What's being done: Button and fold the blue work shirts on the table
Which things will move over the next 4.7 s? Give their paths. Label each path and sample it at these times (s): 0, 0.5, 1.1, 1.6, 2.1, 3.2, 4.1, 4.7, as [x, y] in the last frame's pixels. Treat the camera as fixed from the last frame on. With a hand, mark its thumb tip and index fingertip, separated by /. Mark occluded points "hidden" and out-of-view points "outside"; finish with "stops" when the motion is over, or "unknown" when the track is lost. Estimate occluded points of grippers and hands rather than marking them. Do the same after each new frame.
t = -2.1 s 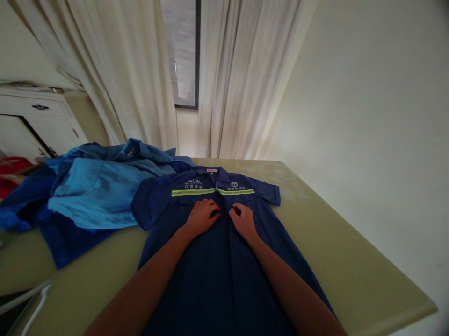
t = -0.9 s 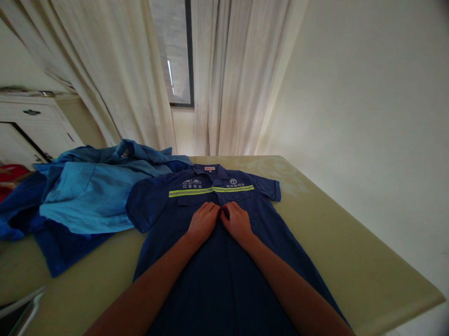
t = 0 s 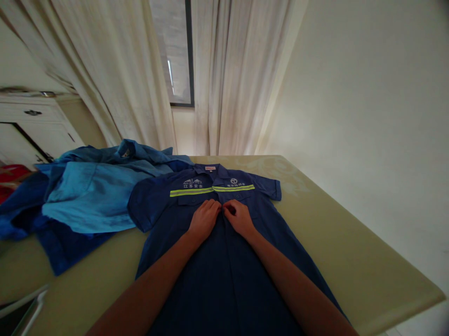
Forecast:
left hand: [217, 209]/[220, 211] [217, 210]/[221, 212] [218, 210]/[218, 211] [215, 210]/[217, 212] [215, 210]/[216, 211] [219, 210]/[221, 211] [210, 205]/[217, 205] [223, 231]/[226, 231]
right hand: [225, 209]/[223, 209] [224, 212]/[222, 211] [223, 212]/[221, 213] [223, 214]/[221, 213] [223, 211]/[220, 213] [225, 207]/[222, 209] [235, 221]/[232, 219] [239, 225]/[233, 224]

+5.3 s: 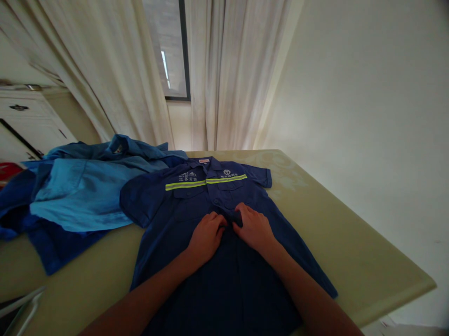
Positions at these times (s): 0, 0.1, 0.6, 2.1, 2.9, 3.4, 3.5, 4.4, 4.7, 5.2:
left hand: [220, 228]/[226, 228] [221, 228]/[227, 228] [221, 228]/[229, 223] [221, 228]/[224, 228] [220, 225]/[224, 224] [225, 220]/[222, 219] [225, 221]/[222, 221] [222, 221]/[220, 213] [220, 227]/[227, 215] [221, 220]/[223, 218]
right hand: [237, 224]/[234, 214] [239, 226]/[234, 215] [235, 213]/[231, 217] [230, 227]/[228, 227] [229, 221]/[228, 228] [228, 224]/[228, 226] [228, 224]/[228, 226] [228, 223]/[227, 223] [227, 223]/[227, 225] [233, 217]/[230, 219]

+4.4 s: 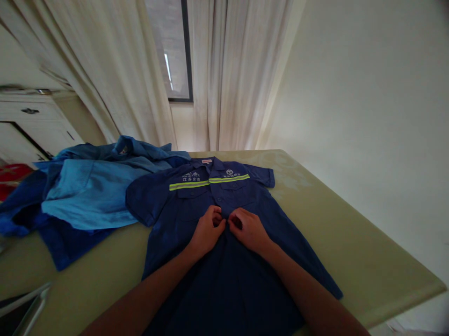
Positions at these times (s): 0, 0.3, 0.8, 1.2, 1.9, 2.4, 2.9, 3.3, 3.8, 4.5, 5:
navy work shirt with yellow reflective stripe: [225, 229] [226, 229] [225, 228] [221, 216] [223, 216] [224, 217] stops
left hand: [225, 221]/[223, 212] [223, 226]/[230, 214] [224, 220]/[226, 217] [219, 202]/[221, 194] [235, 242]/[234, 237] [234, 243]/[238, 242] [234, 240]/[239, 240] [237, 243]/[247, 230] [239, 243]/[241, 239] [239, 243]/[242, 245] [237, 242]/[241, 244]
right hand: [231, 223]/[230, 223] [230, 222]/[230, 224] [236, 216]/[233, 218] [233, 201]/[232, 203] [246, 230]/[244, 231] [252, 232]/[239, 220] [242, 260]/[234, 229] [249, 229]/[238, 223] [256, 234]/[249, 231] [260, 222]/[256, 222] [247, 239]/[246, 240]

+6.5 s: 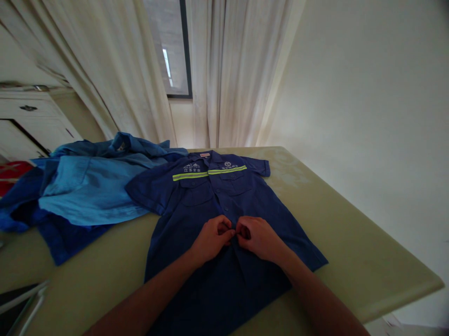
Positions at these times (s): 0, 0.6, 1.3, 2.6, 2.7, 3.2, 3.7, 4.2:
navy work shirt with yellow reflective stripe: [224, 216] [224, 216] [224, 216] [218, 225] [218, 226] [227, 246] [227, 245] [221, 235]
left hand: [237, 232]/[232, 230] [236, 232]/[229, 225] [231, 235]/[235, 231] outside/[241, 329] outside/[243, 321] [217, 308]/[231, 281] [209, 273]/[212, 238] [163, 196]/[160, 195]
right hand: [242, 238]/[239, 236] [239, 232]/[237, 234] [236, 228]/[236, 232] [288, 267]/[278, 241] [281, 304]/[270, 257] [254, 296]/[248, 270] [208, 221]/[208, 202] [213, 199]/[213, 188]

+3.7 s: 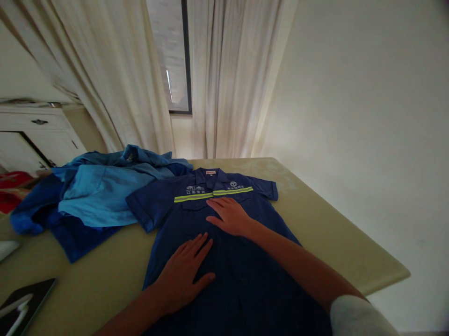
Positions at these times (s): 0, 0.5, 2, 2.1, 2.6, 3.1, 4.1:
navy work shirt with yellow reflective stripe: [224, 243] [219, 236] [220, 234] [220, 234] [222, 233] [221, 232] [222, 237]
left hand: [208, 268]/[211, 237] [167, 200]/[163, 200] [170, 186]/[169, 180] [160, 188]/[154, 181] [147, 202]/[142, 208] [182, 229]/[184, 213] [186, 187]/[187, 179]
right hand: [207, 221]/[207, 205] [211, 204]/[211, 194] [233, 185]/[232, 185] [221, 185]/[218, 182] [190, 196]/[189, 194] [199, 183]/[195, 183] [196, 196]/[192, 192]

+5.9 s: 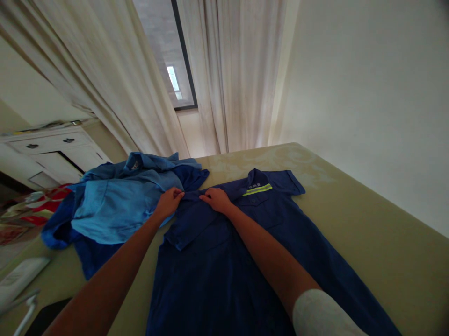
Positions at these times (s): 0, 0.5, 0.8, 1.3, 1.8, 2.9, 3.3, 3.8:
left hand: [183, 192]/[182, 194] [176, 239]/[180, 216] [165, 236]/[170, 230] [167, 239]/[168, 240] [193, 205]/[189, 192] [200, 223]/[197, 204] [181, 240]/[188, 239] [183, 217]/[182, 206]
right hand: [199, 197]/[205, 202] [201, 199]/[205, 201] [198, 200]/[206, 205] [203, 204]/[207, 206] [203, 204]/[203, 201] [202, 203]/[207, 207] [199, 205]/[205, 208] [199, 200]/[193, 192]

